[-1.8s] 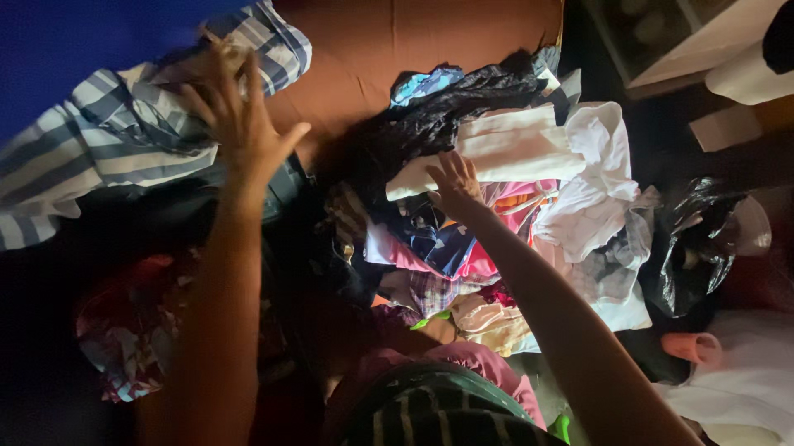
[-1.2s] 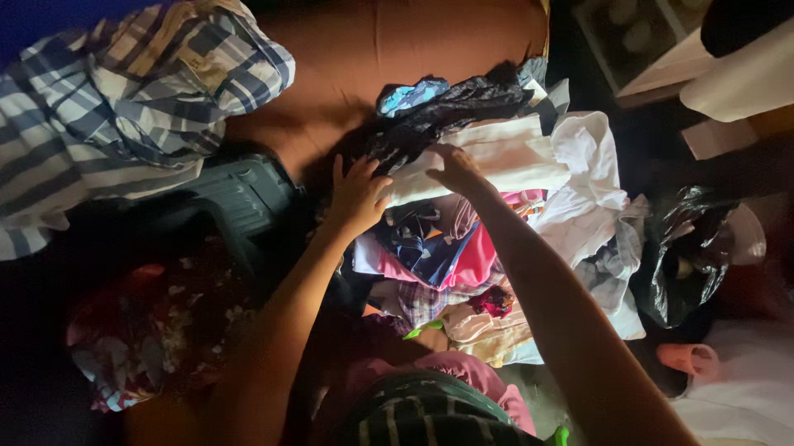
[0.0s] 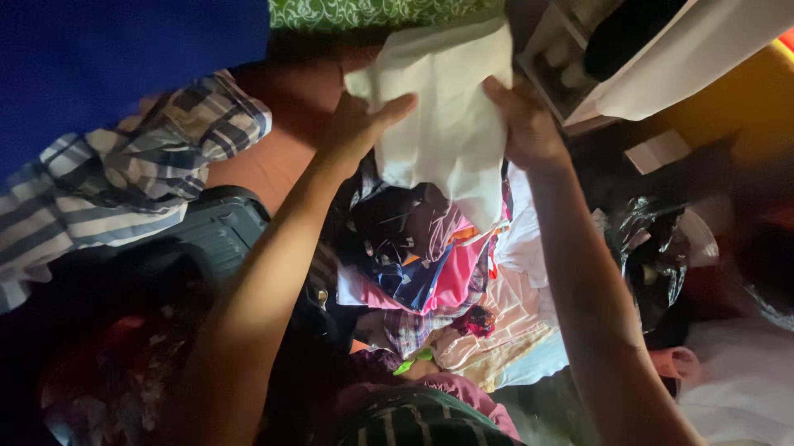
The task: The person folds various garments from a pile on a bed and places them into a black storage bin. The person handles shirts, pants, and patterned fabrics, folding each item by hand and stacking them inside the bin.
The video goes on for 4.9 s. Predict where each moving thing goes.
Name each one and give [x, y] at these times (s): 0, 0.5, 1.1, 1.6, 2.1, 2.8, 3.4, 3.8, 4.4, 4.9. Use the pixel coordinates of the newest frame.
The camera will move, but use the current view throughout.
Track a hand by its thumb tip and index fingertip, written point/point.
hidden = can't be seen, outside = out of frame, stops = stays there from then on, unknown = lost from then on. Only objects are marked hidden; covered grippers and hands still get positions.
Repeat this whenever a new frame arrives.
white folded garment: [440, 111] [422, 122] [434, 193] [438, 223] [434, 218] [446, 207] [434, 192] [383, 217] [115, 389] outside
left hand: [411, 106]/[401, 113] [387, 52]/[369, 24] [355, 191]/[397, 193] [406, 234]/[402, 220] [402, 225]/[404, 218] [436, 228]/[413, 215] [419, 221]/[392, 206] [377, 243]/[339, 226] [153, 385]/[112, 350] outside/[81, 440]
right hand: [486, 85]/[469, 67] [475, 24]/outside [501, 190]/[480, 171] [486, 250]/[459, 239] [452, 216]/[460, 187] [475, 206]/[504, 195] [460, 197]/[449, 184] [433, 211]/[407, 188] [225, 336]/[207, 299] [203, 403]/[186, 335]

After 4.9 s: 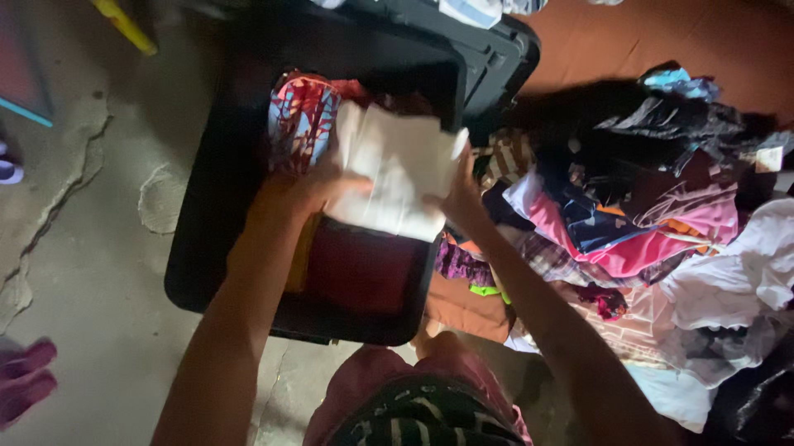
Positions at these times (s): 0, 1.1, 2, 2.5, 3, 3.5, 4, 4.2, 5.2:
white folded garment: [395, 171] [344, 105] [347, 87] [336, 89] [298, 88] [275, 106] [290, 106] [291, 83] [280, 42]
left hand: [372, 187]/[333, 135] [328, 120]/[304, 80] [327, 104]/[312, 52] [314, 108]/[286, 52] [278, 113]/[246, 46] [262, 120]/[242, 59] [275, 124]/[253, 64] [275, 104]/[256, 49] [274, 82]/[250, 22]
right hand: [422, 194]/[464, 137] [376, 137]/[406, 89] [376, 119]/[404, 72] [373, 114]/[401, 61] [340, 121]/[370, 71] [324, 132]/[359, 88] [333, 137]/[363, 99] [336, 118]/[364, 79] [330, 89]/[350, 38]

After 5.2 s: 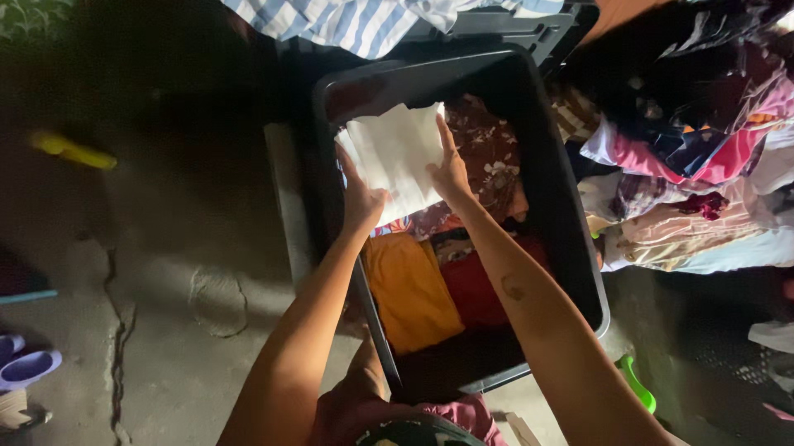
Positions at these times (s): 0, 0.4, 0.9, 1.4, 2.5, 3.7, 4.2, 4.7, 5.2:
white folded garment: [395, 159] [389, 160] [392, 149] [389, 171] [391, 173] [373, 153] stops
left hand: [382, 191]/[338, 146] [378, 190]/[331, 147] [378, 184]/[343, 140] [391, 217]/[394, 172] [396, 212]/[390, 172] [477, 181]/[482, 148] [582, 210]/[587, 185] [637, 258]/[647, 235] [681, 253]/[695, 235]
right hand: [434, 171]/[441, 116] [430, 167]/[440, 112] [428, 162]/[440, 113] [405, 198]/[414, 168] [400, 199]/[406, 170] [492, 183]/[487, 164] [619, 203]/[599, 192] [683, 268]/[670, 253] [729, 264]/[711, 247]

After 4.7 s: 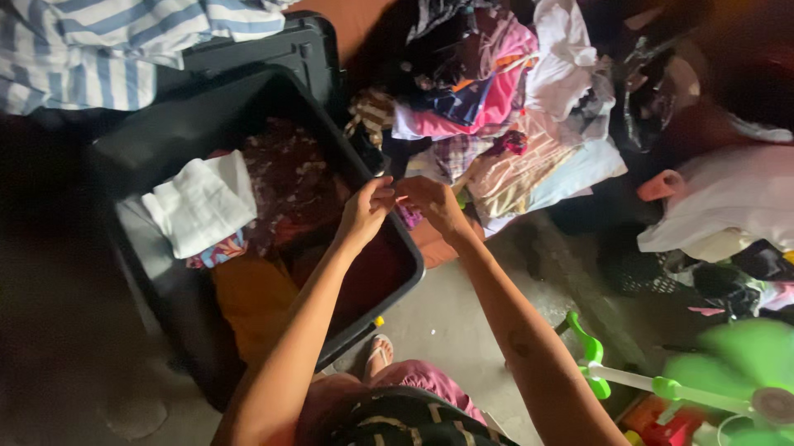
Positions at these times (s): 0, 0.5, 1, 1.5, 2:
left hand: [390, 202]/[390, 180] [416, 184]/[422, 166] [437, 135]/[446, 114] [464, 107]/[470, 85] [499, 71]/[502, 50]
right hand: [409, 195]/[398, 188] [435, 178]/[427, 170] [462, 125]/[452, 123] [482, 90]/[474, 91] [515, 49]/[506, 51]

